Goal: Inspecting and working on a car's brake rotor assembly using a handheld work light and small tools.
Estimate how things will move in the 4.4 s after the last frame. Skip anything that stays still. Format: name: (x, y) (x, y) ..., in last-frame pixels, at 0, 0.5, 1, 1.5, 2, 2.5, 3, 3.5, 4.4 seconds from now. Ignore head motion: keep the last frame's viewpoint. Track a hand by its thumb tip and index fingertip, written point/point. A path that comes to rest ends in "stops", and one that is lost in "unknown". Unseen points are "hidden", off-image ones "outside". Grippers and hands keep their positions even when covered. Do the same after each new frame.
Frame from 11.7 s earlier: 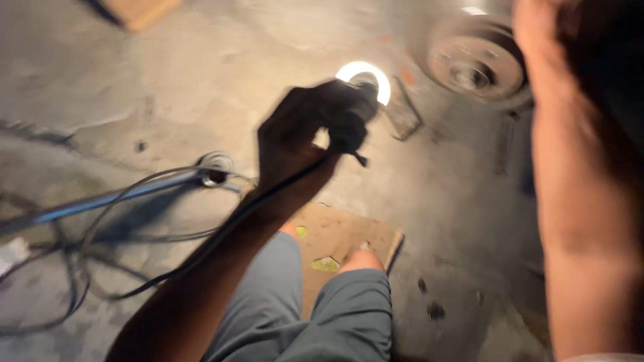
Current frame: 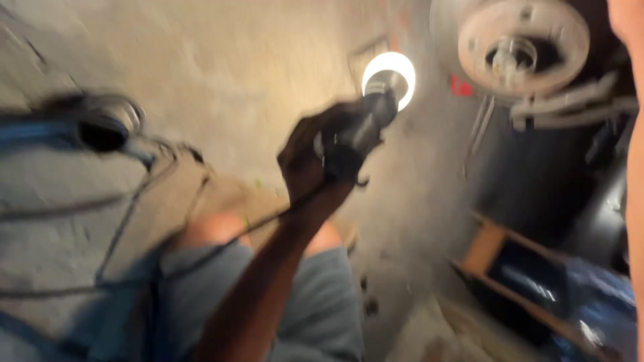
corded handheld work light: (370, 116) (380, 136) (397, 124) (383, 124) (408, 154) outside outside outside outside
steel socket with extension: (104, 129) (104, 129) (104, 129) (104, 129) (104, 129) (100, 129) (97, 130) (97, 132) (103, 107)
left hand: (349, 151)/(346, 126) (391, 150)/(372, 129) (400, 141)/(387, 117) (388, 141)/(372, 117) (409, 179)/(408, 149) (27, 63)/outside outside outside/(19, 6) (38, 177)/(26, 135)

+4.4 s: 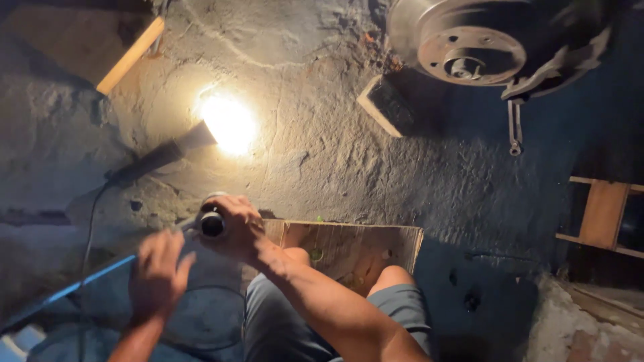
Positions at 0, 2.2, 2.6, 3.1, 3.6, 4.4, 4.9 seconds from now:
steel socket with extension: (211, 223) (410, 264) (424, 328) outside outside outside outside
small metal hub nut: hidden (272, 170) (296, 173) hidden hidden hidden hidden
left hand: (193, 260)/(183, 238) (274, 217)/(256, 175) (304, 180)/(305, 158) outside outside (339, 335)/(334, 338) (340, 334)/(330, 351)
right hand: (199, 238)/(204, 210) (401, 247)/(406, 248) (413, 339)/(412, 310) outside outside (395, 330)/(357, 336) (385, 327)/(352, 341)

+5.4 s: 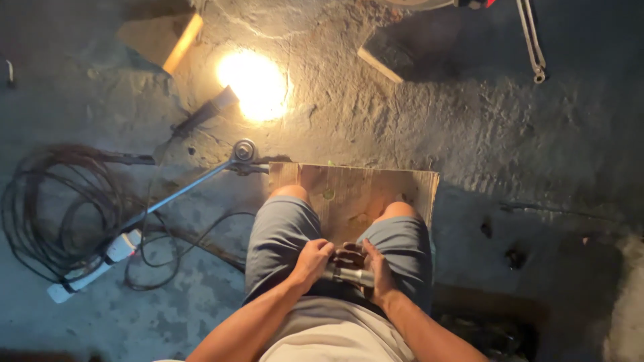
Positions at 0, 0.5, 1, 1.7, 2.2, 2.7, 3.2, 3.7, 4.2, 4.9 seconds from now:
steel socket with extension: (348, 274) (352, 271) (354, 279) (401, 18) (400, 11) (402, 12) (385, 23) (385, 36) (382, 49) (394, 26)
left hand: (333, 245)/(331, 256) (333, 237)/(329, 248) (346, 233)/(338, 242) (357, 104)/(356, 101) (376, 53)/(364, 56) (403, 42)/(397, 30) (389, 60)/(382, 55) (378, 62)/(375, 71) (378, 94)/(368, 88) (388, 82)/(385, 69)
right hand: (364, 240)/(346, 246) (356, 232)/(349, 236) (358, 266)/(352, 271) (410, 38)/(382, 24) (408, 13)/(383, 14) outside outside (374, 6)/(378, 20) (389, 26)/(376, 22) outside/(385, 8)

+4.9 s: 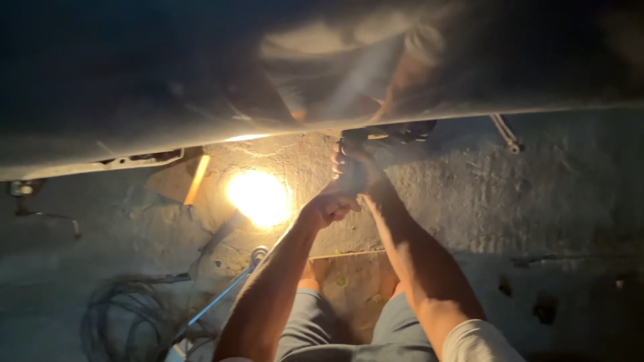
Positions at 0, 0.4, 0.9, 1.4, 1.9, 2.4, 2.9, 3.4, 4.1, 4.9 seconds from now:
left hand: (358, 206)/(353, 191) (360, 203)/(352, 191) (348, 207)/(349, 196) (359, 199)/(351, 190) (359, 189)/(353, 181) (349, 172)/(348, 178) (340, 185)/(344, 184) (344, 191)/(342, 176) (359, 200)/(353, 198) (352, 183)/(352, 191)
right hand: (339, 142)/(340, 151) (329, 149)/(337, 155) (328, 147)/(333, 148) (340, 142)/(332, 150) (346, 146)/(337, 149) (331, 154)/(336, 140) (333, 145)/(340, 150) (330, 144)/(335, 157) (335, 149)/(341, 156) (350, 141)/(341, 152)

